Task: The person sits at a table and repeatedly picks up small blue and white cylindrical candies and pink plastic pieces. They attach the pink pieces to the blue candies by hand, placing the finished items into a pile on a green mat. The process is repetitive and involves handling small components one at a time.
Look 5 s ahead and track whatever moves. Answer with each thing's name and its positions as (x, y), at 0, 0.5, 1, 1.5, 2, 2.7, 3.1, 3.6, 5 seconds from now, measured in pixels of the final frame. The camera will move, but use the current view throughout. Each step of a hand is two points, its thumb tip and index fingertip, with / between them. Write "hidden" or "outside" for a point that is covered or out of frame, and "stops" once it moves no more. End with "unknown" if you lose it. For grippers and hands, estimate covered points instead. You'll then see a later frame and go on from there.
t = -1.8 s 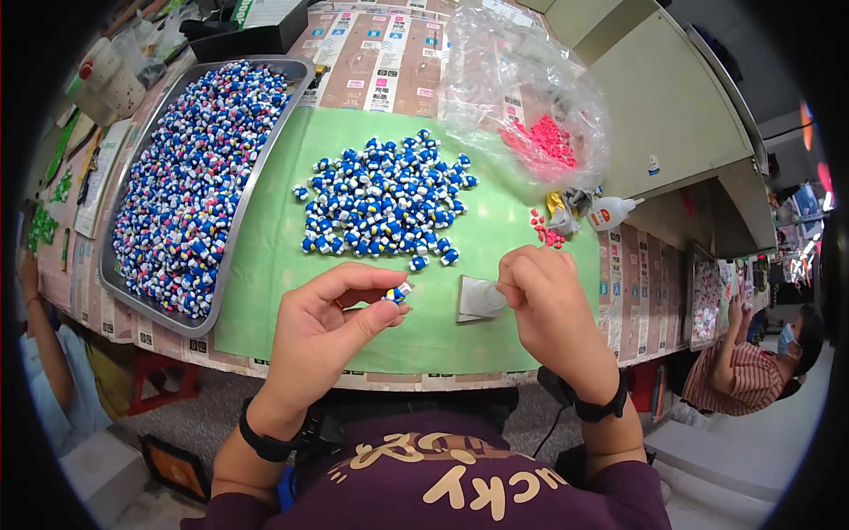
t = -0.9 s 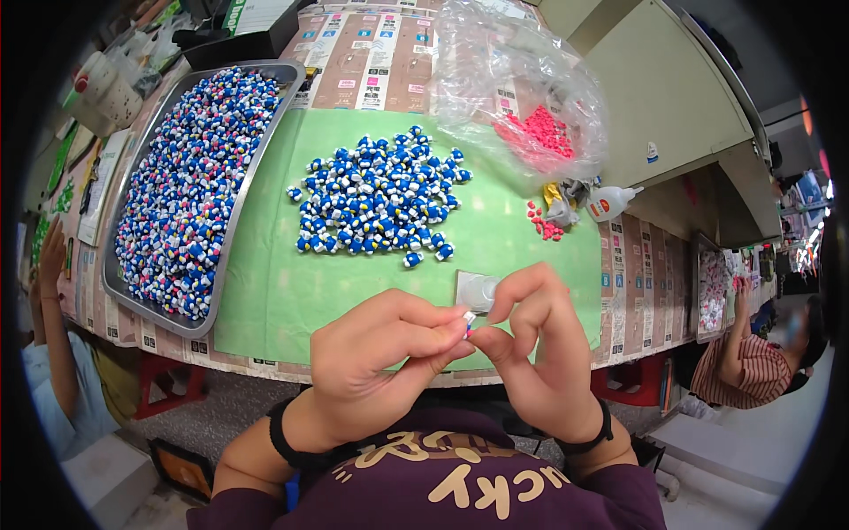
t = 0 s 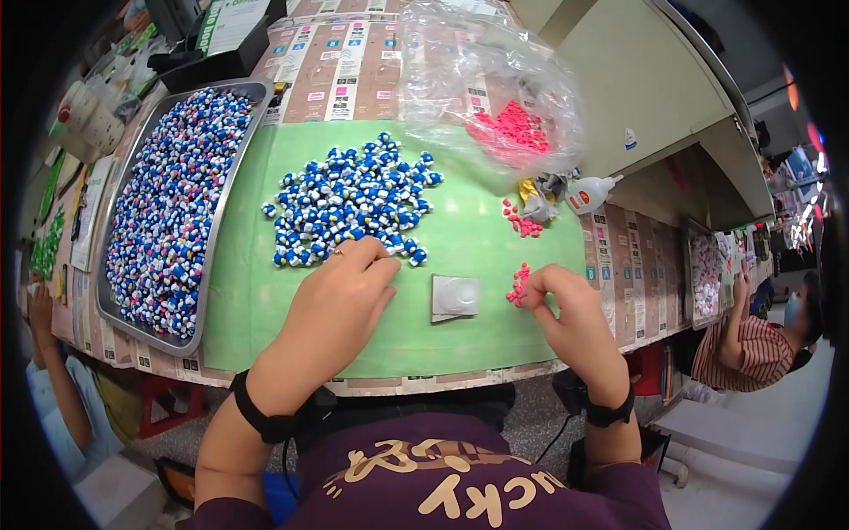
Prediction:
blue and white toy figure: (367, 286) (359, 296) (368, 302) (377, 307) (387, 313) (432, 315) (431, 328) (153, 246) hidden
blue and white toy figure: (418, 257) (418, 257) (418, 257) (418, 257) (418, 257) (418, 257) (418, 257) (418, 257) (444, 343)
tiny pink plastic piece: hidden hidden (456, 343) hidden hidden (443, 322) (435, 337) hidden hidden
left hand: (385, 292)/(391, 269) (356, 295)/(364, 282) (443, 339)/(454, 339) (451, 348)/(457, 350) (384, 330)/(392, 297) (428, 341)/(423, 310) (428, 354)/(422, 338) (160, 247)/(150, 245) (436, 341)/(453, 325)
right hand: (537, 302)/(537, 297) (525, 291)/(522, 288) (462, 353)/(484, 356) (480, 382)/(489, 376) (498, 295)/(492, 294) (451, 327)/(487, 348) (436, 336)/(477, 337) (572, 276)/(593, 273) (518, 332)/(531, 323)

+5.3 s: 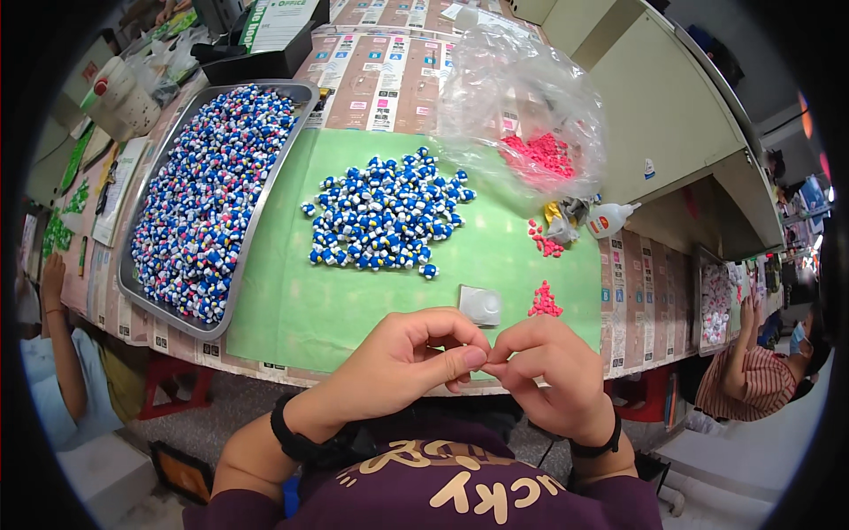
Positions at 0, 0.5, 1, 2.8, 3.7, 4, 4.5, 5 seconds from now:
blue and white toy figure: (463, 340) (451, 329) (434, 309) hidden hidden hidden hidden hidden
tiny pink plastic piece: (483, 366) (506, 299) (494, 298) hidden hidden hidden hidden hidden
left hand: (476, 356)/(485, 355) (442, 336)/(456, 320) (432, 328)/(434, 297) (205, 231)/(199, 213) (383, 265)/(390, 226) (427, 289)/(426, 273) (416, 293)/(432, 272) (465, 351)/(482, 337)
right hand: (491, 368)/(512, 372) (525, 306)/(524, 300) (512, 300)/(522, 300) (590, 297)/(609, 300) (581, 301)/(595, 299) (575, 315)/(580, 310) (572, 313)/(575, 307) (495, 361)/(508, 358)

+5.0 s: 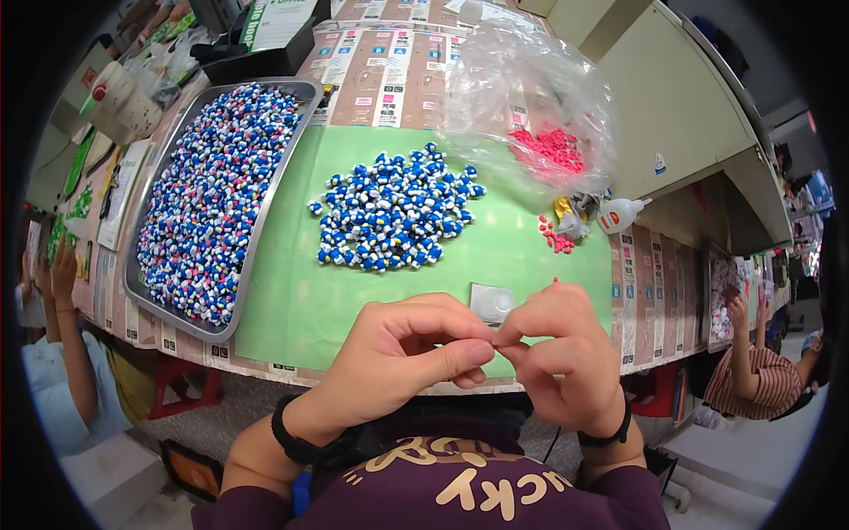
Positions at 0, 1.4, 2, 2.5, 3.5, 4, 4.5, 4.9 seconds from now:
blue and white toy figure: hidden (433, 298) (474, 319) (318, 250) hidden hidden hidden hidden
blue and white toy figure: hidden hidden hidden hidden (416, 271) (430, 317) (453, 333) (471, 346)
tiny pink plastic piece: (494, 344) hidden (481, 325) hidden hidden hidden hidden hidden
left hand: (476, 353)/(493, 338) (429, 317)/(428, 285) (467, 343)/(467, 315) (308, 265)/(297, 263) (414, 278)/(419, 267) (432, 330)/(440, 303) (495, 349)/(508, 352) (498, 355)/(499, 348)
right hand: (506, 361)/(520, 360) (534, 294)/(519, 293) (497, 328)/(510, 340) (570, 293)/(612, 285) (571, 318)/(576, 313) (572, 323)/(578, 319) (517, 351)/(544, 359) (518, 359)/(546, 364)

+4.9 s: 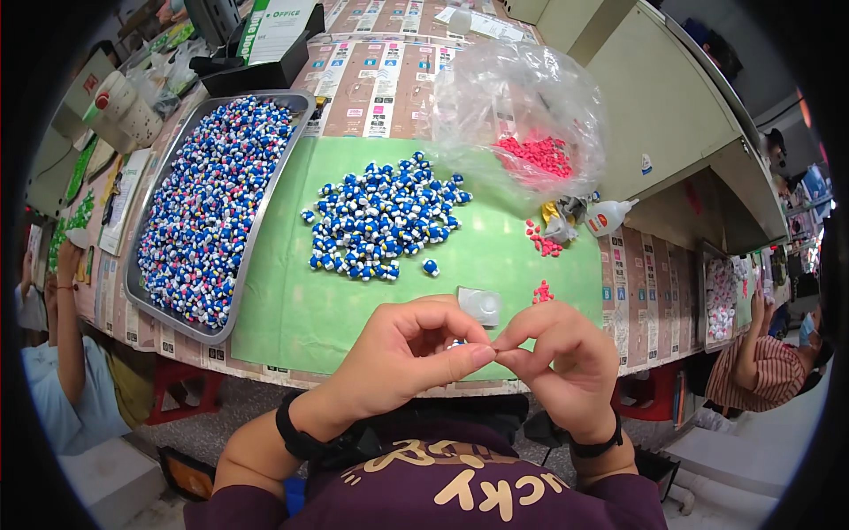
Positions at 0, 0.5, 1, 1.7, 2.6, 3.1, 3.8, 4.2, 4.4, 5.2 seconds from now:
blue and white toy figure: (456, 346) (431, 326) (408, 307) (450, 302) hidden hidden hidden hidden hidden hidden
blue and white toy figure: hidden hidden hidden hidden hidden (319, 262) hidden hidden hidden (428, 310)
tiny pink plastic piece: (495, 352) (482, 347) (476, 335) (468, 316) hidden hidden hidden hidden hidden hidden
tiny pink plastic piece: hidden hidden hidden hidden hidden hidden (479, 351) (479, 346) (507, 302) (489, 303)
left hand: (482, 354)/(484, 348) (466, 351)/(468, 340) (402, 315)/(417, 295) (444, 323)/(441, 291) (205, 237)/(197, 222) (316, 274)/(317, 253) (463, 357)/(472, 349) (456, 352)/(470, 341) (434, 333)/(456, 307) (414, 321)/(423, 294)
right hand: (502, 358)/(530, 362) (493, 341)/(528, 343) (520, 301)/(512, 300) (472, 318)/(511, 332) (598, 284)/(621, 287) (560, 326)/(565, 322) (490, 372)/(507, 368) (485, 351)/(521, 351) (520, 312)/(531, 309) (498, 304)/(525, 308)

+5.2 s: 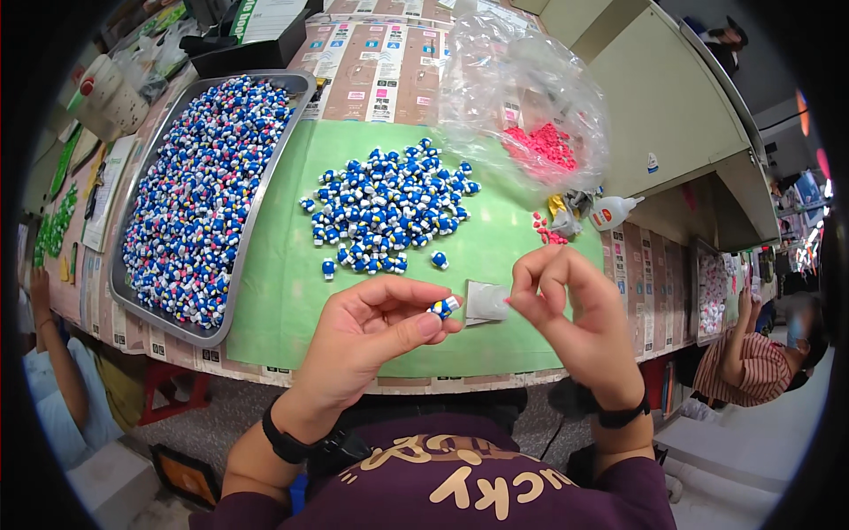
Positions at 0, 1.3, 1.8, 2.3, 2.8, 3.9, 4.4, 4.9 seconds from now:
blue and white toy figure: (329, 269) (329, 269) (324, 281) (413, 320) hidden (417, 305) (462, 306) (451, 321)
tiny pink plastic piece: hidden hidden hidden hidden (476, 371) hidden (479, 315) (455, 329)
left hand: (431, 319)/(438, 290) (228, 238)/(214, 214) (332, 288)/(332, 272) (418, 339)/(430, 312) (464, 374)/(471, 369) (412, 319)/(422, 288) (453, 329)/(455, 293) (438, 333)/(442, 317)
right hand: (516, 302)/(544, 306) (601, 288)/(615, 289) (568, 311)/(571, 307) (562, 326)/(575, 326) (490, 378)/(503, 384) (529, 286)/(522, 287) (491, 315)/(528, 329) (463, 326)/(514, 315)

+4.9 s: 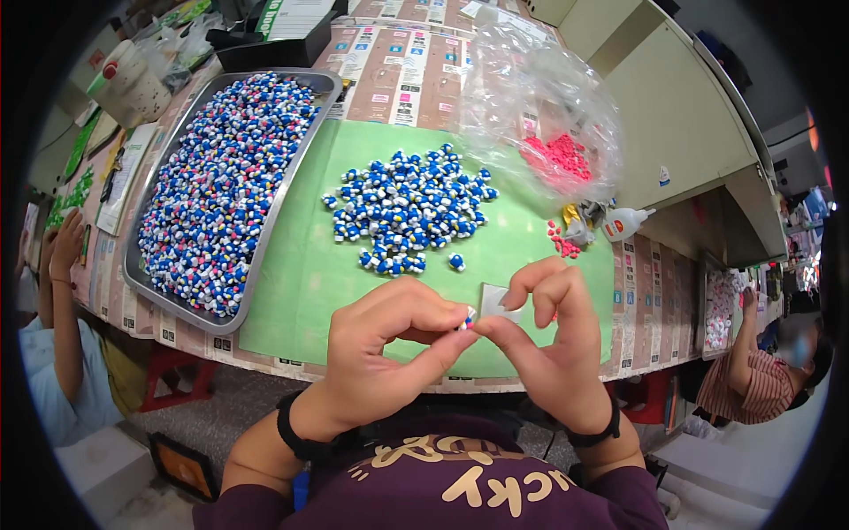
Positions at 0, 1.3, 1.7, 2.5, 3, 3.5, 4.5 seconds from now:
blue and white toy figure: hidden (358, 271) (409, 306) hidden hidden (440, 307) (482, 323)
tiny pink plastic piece: hidden (576, 306) (564, 315) (516, 347) hidden hidden (481, 332)
left hand: (454, 331)/(459, 314) (359, 282)/(365, 255) (400, 304)/(400, 287) (499, 352)/(509, 344) (469, 332)/(485, 315) (436, 322)/(444, 297) (471, 343)/(475, 327)
right hand: (478, 325)/(528, 315) (584, 312)/(591, 309) (588, 309)/(594, 308) (525, 348)/(550, 351) (547, 316)/(557, 313) (534, 292)/(541, 289) (492, 330)/(531, 331)

